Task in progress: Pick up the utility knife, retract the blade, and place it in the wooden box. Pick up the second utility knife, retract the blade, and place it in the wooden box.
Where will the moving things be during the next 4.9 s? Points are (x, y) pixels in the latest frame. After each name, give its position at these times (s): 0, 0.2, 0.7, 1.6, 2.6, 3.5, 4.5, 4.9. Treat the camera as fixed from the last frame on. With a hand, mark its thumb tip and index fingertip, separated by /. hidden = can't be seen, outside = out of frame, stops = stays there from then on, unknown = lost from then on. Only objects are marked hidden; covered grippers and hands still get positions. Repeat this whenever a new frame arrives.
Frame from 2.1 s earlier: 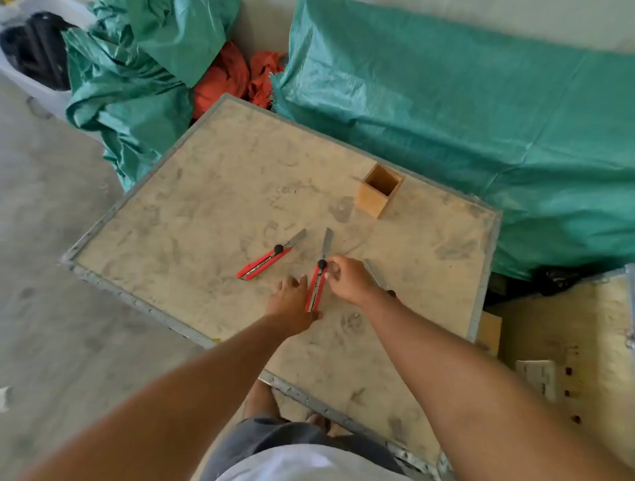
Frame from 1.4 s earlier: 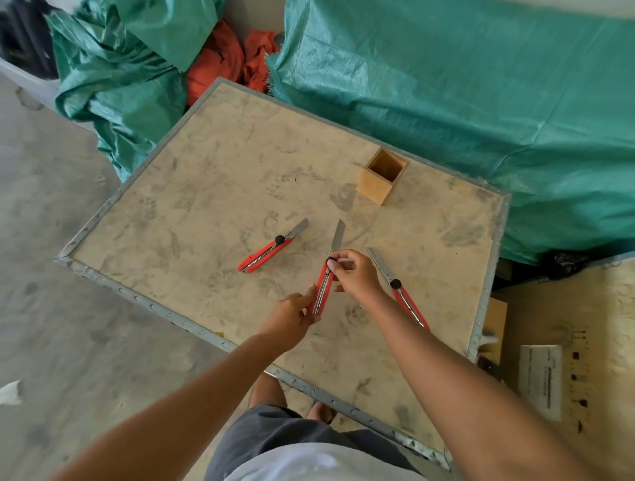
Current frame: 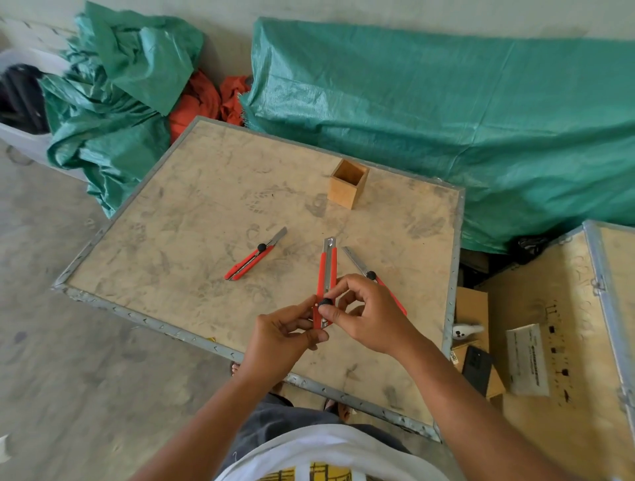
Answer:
red utility knife: (326, 281) (329, 278) (349, 250) (368, 158) (361, 169) stops
red utility knife: (252, 259) (252, 259) (252, 259) (252, 259) (252, 259) (258, 260) (336, 213) (347, 207)
left hand: (329, 335)/(322, 295) (331, 334)/(325, 293) (341, 296)/(340, 261) (349, 181)/(343, 171) (265, 223)/(262, 218) (250, 278)/(253, 270) (328, 257)/(330, 223) (336, 256)/(340, 218)
right hand: (321, 307)/(327, 300) (325, 306)/(325, 290) (353, 250)/(352, 242) (371, 158)/(369, 150) (295, 218)/(292, 215) (269, 253)/(266, 247) (338, 238)/(331, 226) (341, 234)/(344, 224)

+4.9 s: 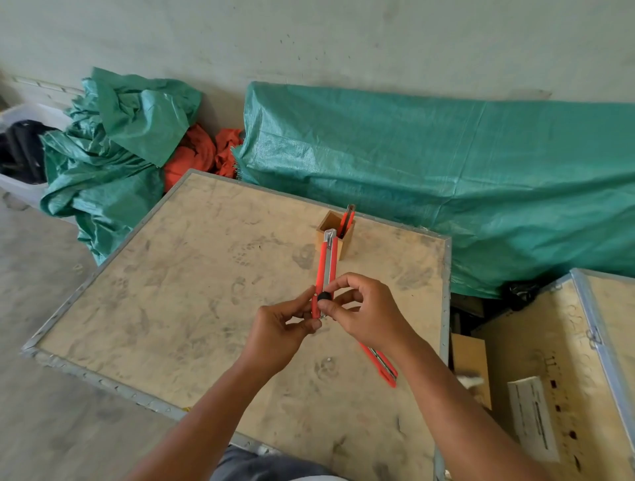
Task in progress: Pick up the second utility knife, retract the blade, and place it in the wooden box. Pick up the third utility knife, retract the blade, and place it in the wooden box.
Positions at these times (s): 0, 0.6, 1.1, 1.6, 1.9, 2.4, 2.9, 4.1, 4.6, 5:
red utility knife: (326, 273) (332, 263) (347, 229) (349, 207) (340, 212) (338, 217) stops
red utility knife: (378, 360) (378, 360) (378, 360) (378, 360) (378, 360) (378, 360) (378, 360) (350, 307) (329, 271) (331, 263)
left hand: (316, 323)/(319, 286) (323, 313)/(324, 276) (328, 271)/(336, 241) (335, 232)/(332, 214) (331, 234)/(329, 220) (330, 238)/(322, 222) (344, 316)/(331, 301) (340, 331)/(342, 314) (318, 297)/(323, 279) (318, 287)/(324, 270)
right hand: (321, 302)/(324, 290) (325, 292)/(330, 282) (350, 240)/(348, 228) (350, 217)/(347, 206) (344, 225)/(337, 215) (351, 235)/(345, 225) (371, 294)/(365, 286) (357, 286)/(353, 277) (333, 299)/(326, 286) (327, 287)/(331, 277)

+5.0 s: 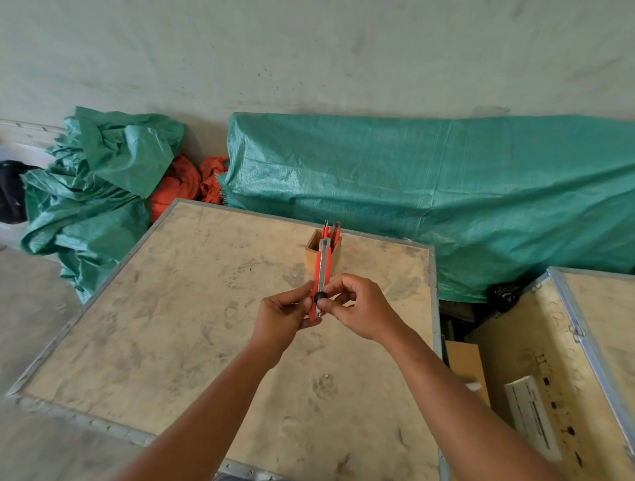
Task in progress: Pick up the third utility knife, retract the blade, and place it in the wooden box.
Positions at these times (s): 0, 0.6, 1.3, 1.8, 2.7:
red utility knife: (320, 279) (320, 273) (332, 246) (335, 222) (330, 237)
left hand: (311, 303)/(315, 287) (308, 301)/(312, 283) (317, 269)/(322, 254) (323, 243)/(323, 225) (325, 255)/(314, 233)
right hand: (318, 302)/(322, 292) (320, 300)/(316, 286) (339, 248)/(335, 232) (340, 226)/(336, 215) (338, 242)/(337, 229)

